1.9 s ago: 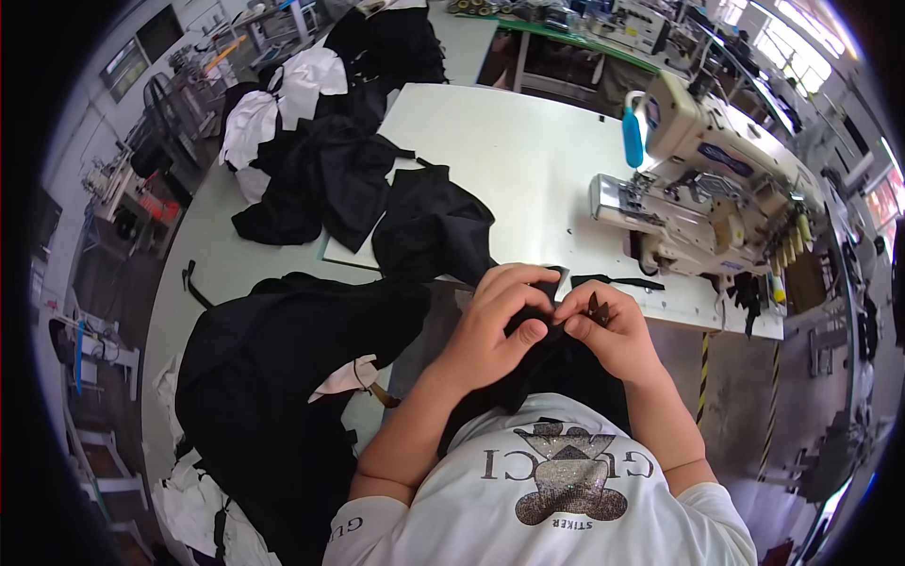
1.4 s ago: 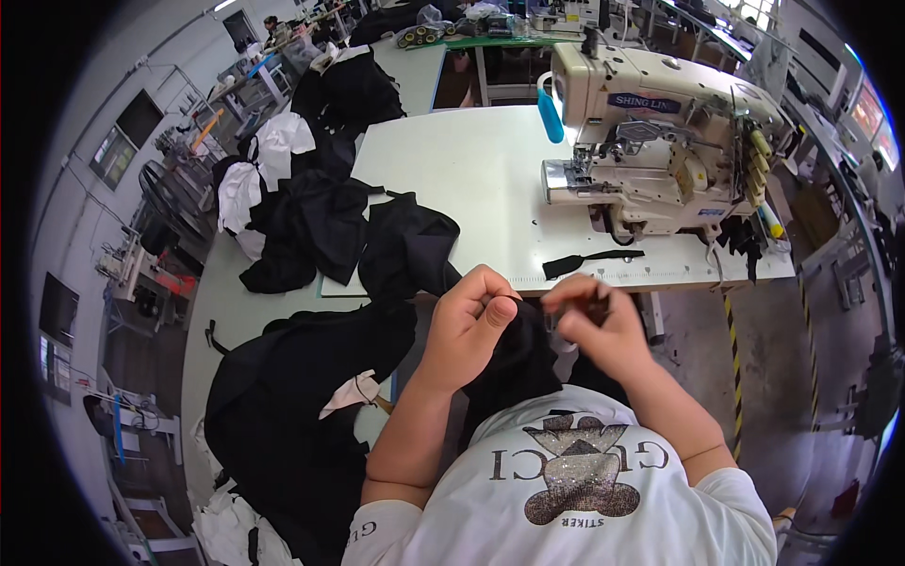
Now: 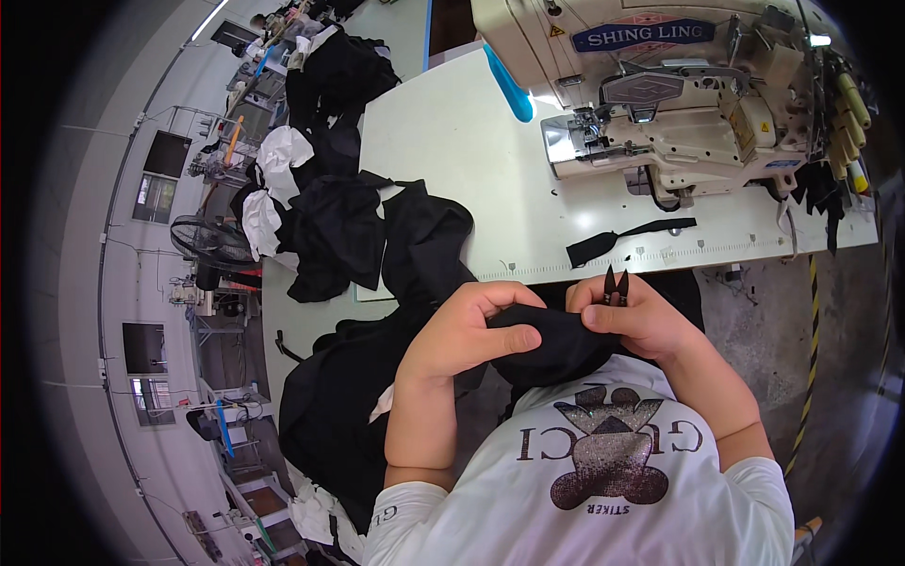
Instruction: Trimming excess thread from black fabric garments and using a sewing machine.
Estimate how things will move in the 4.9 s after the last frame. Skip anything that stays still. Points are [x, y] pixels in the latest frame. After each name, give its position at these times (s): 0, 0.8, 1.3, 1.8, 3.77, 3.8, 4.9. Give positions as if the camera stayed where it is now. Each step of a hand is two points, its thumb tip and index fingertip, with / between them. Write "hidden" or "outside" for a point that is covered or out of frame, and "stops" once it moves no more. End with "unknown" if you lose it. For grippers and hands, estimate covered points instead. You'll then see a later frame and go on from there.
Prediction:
black fabric garment: [530, 340] [531, 336] [532, 311] [533, 314] [523, 318] [523, 319] [514, 330]
metal thread snips: [615, 290] [608, 288] [621, 370] [610, 378] [597, 296] [597, 295] [590, 392]
left hand: [540, 338]/[544, 316] [535, 313]/[540, 314] [537, 350]/[543, 346] [529, 355]/[530, 352] [525, 306]/[513, 291] [526, 303]/[518, 287] [526, 367]/[533, 381]
right hand: [581, 319]/[576, 323] [570, 332]/[570, 317] [588, 336]/[588, 321] [587, 342]/[578, 325] [557, 315]/[561, 313] [557, 314]/[561, 314] [562, 345]/[561, 333]

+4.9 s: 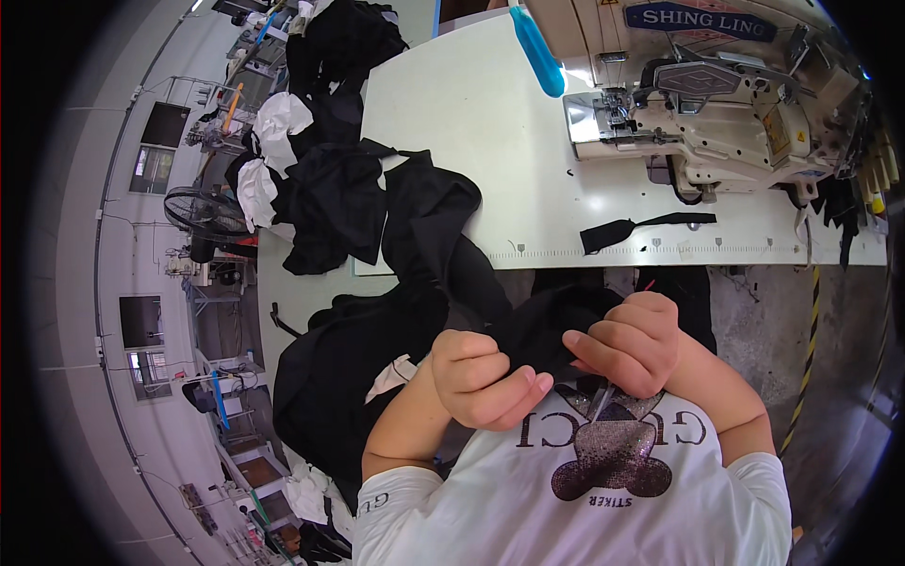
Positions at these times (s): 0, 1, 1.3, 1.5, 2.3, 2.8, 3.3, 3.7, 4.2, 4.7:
black fabric garment: [526, 325] [519, 328] [506, 307] [451, 261] [586, 247] [598, 230] [600, 221] [601, 226] [589, 223] [586, 219]
metal thread snips: [604, 398] [613, 410] [612, 396] [611, 322] [653, 241] [658, 213] [661, 194] [666, 180] [660, 174] [659, 172]
left hand: [536, 365]/[544, 382] [546, 410]/[548, 405] [549, 379]/[551, 382] [549, 322]/[548, 312] [584, 192]/[573, 180] [594, 159]/[588, 154] [592, 140]/[582, 134] [593, 119]/[588, 111] [593, 99]/[594, 94] [595, 85]/[594, 67]
right hand: [577, 344]/[578, 334] [588, 365]/[592, 365] [580, 361]/[578, 350] [568, 327]/[570, 315] [610, 245]/[616, 246] [619, 222]/[623, 225] [622, 199]/[625, 206] [629, 174]/[630, 177] [623, 161]/[625, 165] [621, 160]/[622, 168]

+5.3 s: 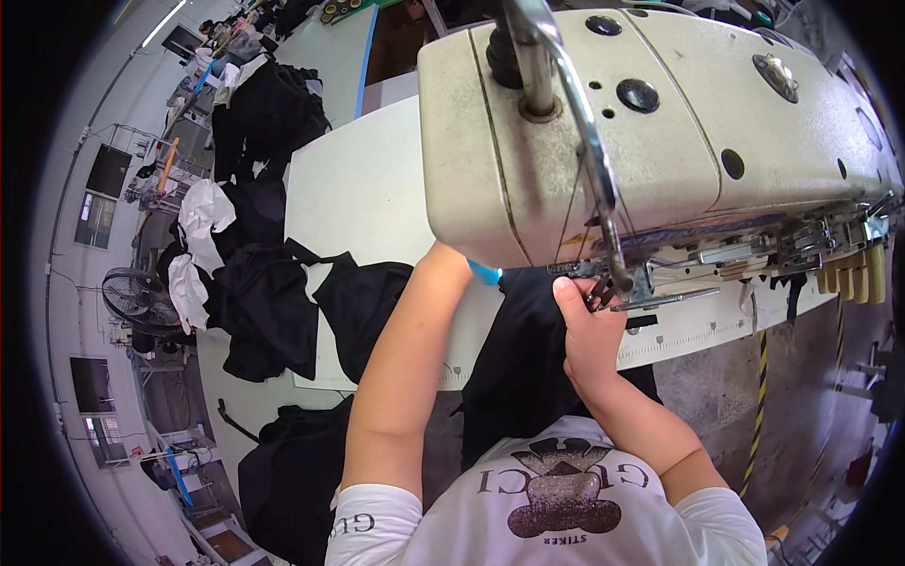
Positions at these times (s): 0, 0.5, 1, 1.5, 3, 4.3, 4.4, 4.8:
black fabric garment: [516, 354] [517, 354] [516, 353] [514, 354] [516, 351] [464, 344] [391, 332] [424, 318]
left hand: [518, 203]/[522, 175] [526, 201]/[528, 173] [525, 205]/[529, 175] [530, 212]/[531, 178] [528, 211]/[534, 192] [457, 258]/[461, 247] [494, 305]/[508, 297] [539, 306]/[550, 286]

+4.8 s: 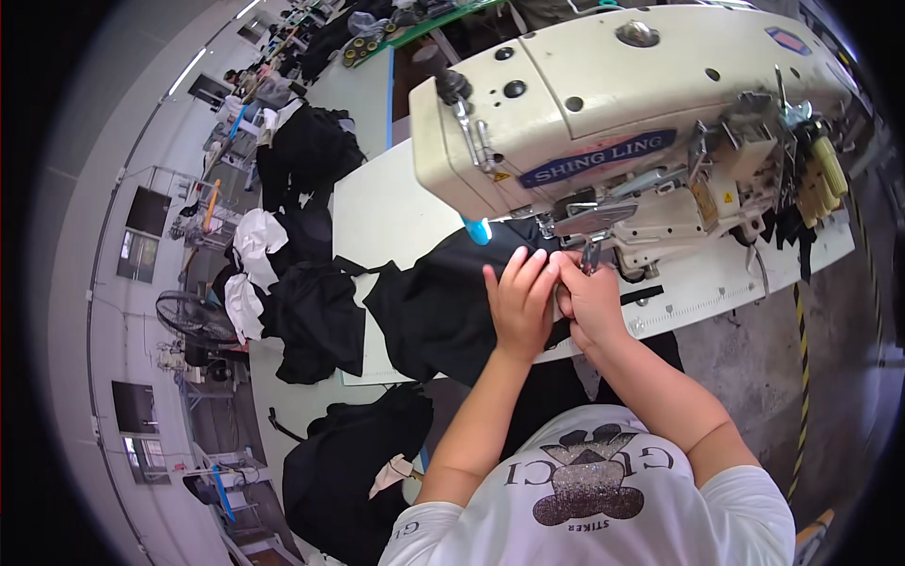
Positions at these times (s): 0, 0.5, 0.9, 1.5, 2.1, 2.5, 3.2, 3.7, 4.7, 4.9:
black fabric garment: [450, 300] [431, 304] [437, 321] [439, 322] [429, 333] [431, 328] [442, 303] stops
metal thread snips: [591, 258] [590, 303] [592, 304] [596, 307] [596, 307] [596, 307] hidden hidden hidden hidden
left hand: [548, 285]/[553, 264] [514, 256]/[517, 242] [530, 249]/[525, 240] [534, 247]/[534, 225] [555, 250]/[539, 239] [554, 244]/[541, 239] [547, 266]/[552, 255] [554, 265]/[552, 258] [551, 267]/[557, 250] [551, 267]/[558, 250]
right hand: [557, 256]/[554, 262] [589, 331]/[591, 292] [566, 253]/[563, 238] [553, 240]/[550, 232] [567, 230]/[565, 221] [564, 227]/[561, 214] [570, 275]/[567, 263] [570, 282]/[566, 268] stops

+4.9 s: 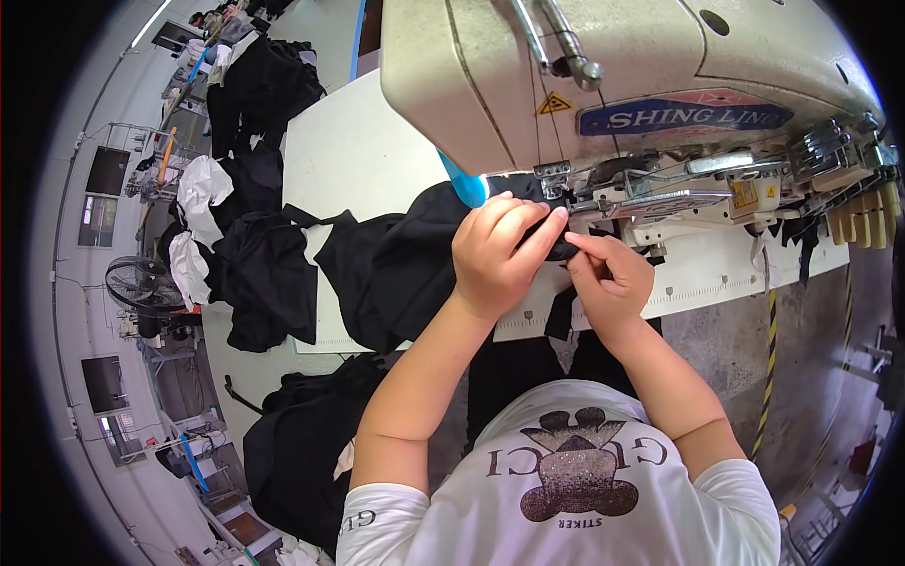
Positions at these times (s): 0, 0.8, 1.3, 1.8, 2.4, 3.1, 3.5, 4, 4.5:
left hand: [547, 232]/[560, 213] [544, 231]/[557, 214] [540, 232]/[554, 212] [541, 232]/[559, 216] [542, 230]/[555, 213] [537, 231]/[556, 213] [537, 227]/[556, 208] [534, 246]/[545, 233] [545, 253]/[555, 231]

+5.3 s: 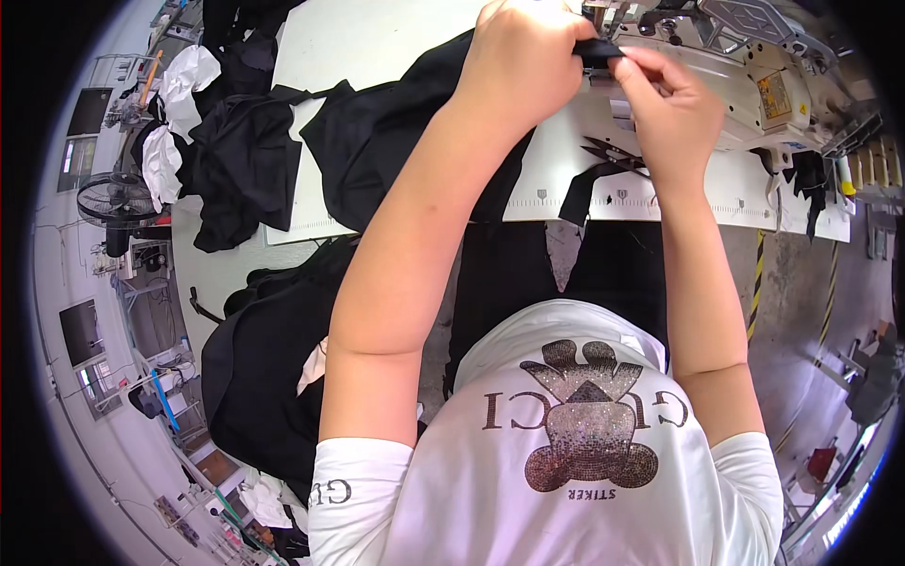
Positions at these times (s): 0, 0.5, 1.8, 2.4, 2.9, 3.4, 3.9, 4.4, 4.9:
black fabric garment: [396, 139] [406, 121] [403, 113] [403, 110] [400, 111] [404, 112] [408, 114] [406, 122] [422, 128]
left hand: [572, 51]/[594, 38] [561, 102]/[595, 83] [557, 97]/[595, 73] [562, 98]/[593, 76] [557, 100]/[590, 74] [560, 110]/[597, 73] [591, 114]/[586, 73] [538, 28]/[527, 19] [597, 44]/[584, 38]
right hand: [622, 65]/[623, 56] [607, 119]/[608, 105] [604, 109]/[608, 93] [606, 105]/[607, 87] [602, 105]/[603, 84] [606, 121]/[610, 102] [620, 175]/[621, 164] [634, 111]/[620, 104] [644, 84]/[627, 64]

